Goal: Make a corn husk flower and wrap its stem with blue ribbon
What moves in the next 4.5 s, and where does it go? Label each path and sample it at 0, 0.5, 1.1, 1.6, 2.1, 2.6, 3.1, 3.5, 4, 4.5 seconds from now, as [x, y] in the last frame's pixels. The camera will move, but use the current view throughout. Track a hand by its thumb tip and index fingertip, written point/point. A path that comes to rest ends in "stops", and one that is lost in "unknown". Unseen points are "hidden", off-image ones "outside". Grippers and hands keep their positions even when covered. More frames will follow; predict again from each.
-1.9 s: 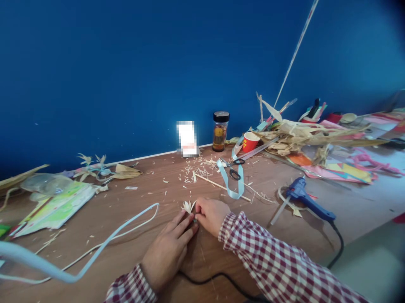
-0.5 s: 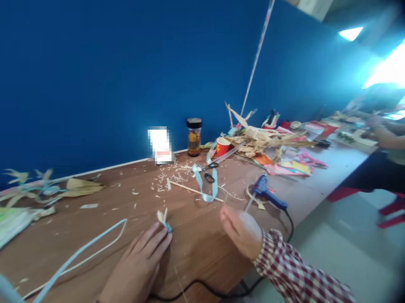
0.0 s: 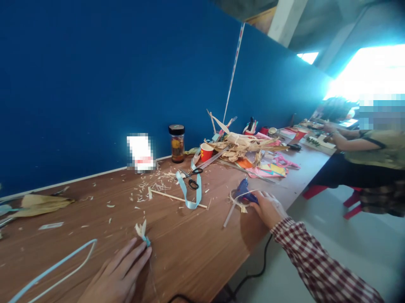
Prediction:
blue hot glue gun: [244, 191] [245, 172] [222, 179] [167, 231] [168, 232] [167, 229] [166, 230] [170, 226] [171, 227] [168, 231]
left hand: [129, 273]/[150, 253] [130, 274]/[151, 251] [129, 277]/[153, 250] [132, 275]/[154, 250] [133, 274]/[153, 250] [140, 272]/[154, 250] stops
right hand: [253, 200]/[251, 192] [254, 179]/[253, 172] [222, 193]/[222, 195] [177, 232]/[184, 247] [178, 234]/[181, 248] [176, 230]/[180, 246] [174, 233]/[181, 249] [178, 229]/[181, 247] stops

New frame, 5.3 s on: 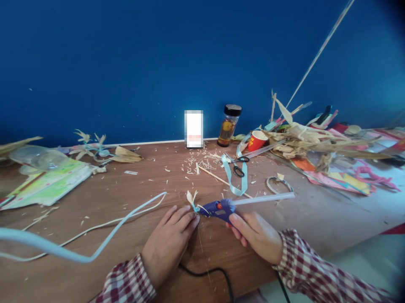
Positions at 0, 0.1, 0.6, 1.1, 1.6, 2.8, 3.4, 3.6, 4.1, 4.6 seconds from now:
blue hot glue gun: [221, 210] [223, 208] [221, 204] [222, 204] [223, 209] [287, 185] [288, 190] stops
left hand: [191, 231]/[202, 218] [191, 232]/[202, 218] [192, 233]/[202, 219] [192, 232]/[202, 219] [191, 232]/[201, 219] [185, 229]/[201, 218] [190, 231]/[202, 220] [189, 230]/[201, 220] [189, 207]/[189, 205] [199, 202]/[192, 196]
right hand: [232, 213]/[230, 230] [232, 213]/[231, 229] [231, 208]/[229, 225] [231, 210]/[230, 226] [233, 215]/[232, 231] [284, 197]/[279, 190] [201, 199]/[187, 202] [201, 203]/[188, 204] [197, 199]/[193, 203] [200, 196]/[193, 199]

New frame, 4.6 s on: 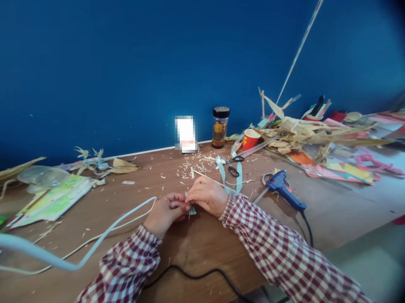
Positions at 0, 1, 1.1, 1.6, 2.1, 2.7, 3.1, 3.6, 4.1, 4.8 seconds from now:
corn husk flower with blue ribbon stem: [192, 208] [178, 191] [178, 192] [177, 192] [176, 194] [186, 200] [197, 189] [198, 187] [196, 188] [200, 185]
left hand: [191, 205]/[185, 201] [179, 194]/[179, 190] [180, 193]/[178, 192] [180, 192]/[178, 192] [179, 193]/[178, 193] [188, 201]/[185, 190] [169, 192]/[170, 187] [175, 192]/[177, 189] [202, 201]/[199, 209] [169, 191]/[173, 196]
right hand: [191, 200]/[185, 204] [182, 204]/[184, 199] [182, 203]/[183, 200] [183, 203]/[183, 198] [187, 205]/[180, 198] [186, 194]/[184, 195] [196, 185]/[197, 188] [197, 183]/[199, 186] [195, 185]/[198, 188] [201, 178]/[201, 181]

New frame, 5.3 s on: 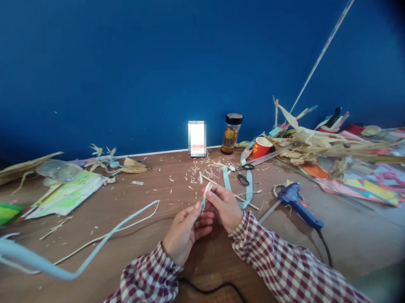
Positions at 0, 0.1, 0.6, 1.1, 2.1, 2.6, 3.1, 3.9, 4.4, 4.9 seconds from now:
left hand: [204, 204]/[210, 207] [205, 205]/[211, 208] [209, 212]/[214, 215] [205, 206]/[211, 208] [208, 207]/[214, 212] [213, 213]/[218, 215] [207, 210]/[209, 214] [214, 213]/[213, 215] [212, 214]/[213, 212] [211, 214]/[212, 215]

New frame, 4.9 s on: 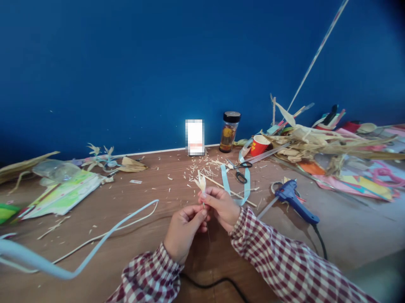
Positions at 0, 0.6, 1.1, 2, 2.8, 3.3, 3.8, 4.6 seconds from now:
corn husk flower with blue ribbon stem: [202, 189] [202, 188] [199, 189] [202, 188] [200, 189] [201, 188] [200, 188] [206, 180]
left hand: [208, 211]/[210, 212] [209, 212]/[211, 214] [207, 209]/[208, 210] [209, 211]/[209, 215] [207, 211]/[209, 214] [208, 211]/[210, 214] [207, 209]/[209, 213] [213, 217]/[215, 221]
right hand: [201, 195]/[202, 197] [202, 195]/[203, 200] [204, 192]/[199, 193] [200, 197]/[197, 198] [202, 199]/[199, 204] [203, 200]/[201, 207] [203, 199]/[198, 205] [207, 189]/[204, 192]

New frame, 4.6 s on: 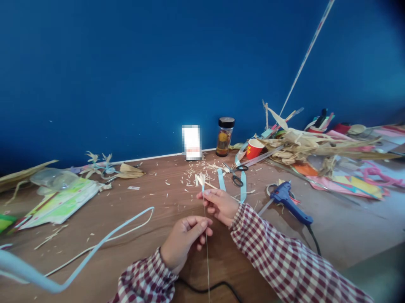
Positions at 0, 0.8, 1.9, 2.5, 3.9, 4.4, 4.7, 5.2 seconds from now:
corn husk flower with blue ribbon stem: [202, 185] [156, 172] [156, 172] [156, 172] hidden [139, 162] [132, 163] [113, 161]
left hand: [210, 221]/[212, 225] [189, 207]/[187, 207] [155, 185]/[158, 180] [150, 240]/[181, 213] [162, 208]/[161, 192] [162, 206]/[159, 190] [160, 205]/[153, 189] [159, 196]/[154, 185]
right hand: [203, 194]/[200, 197] [225, 177]/[219, 172] [193, 217]/[185, 210] [181, 244]/[184, 235] unknown

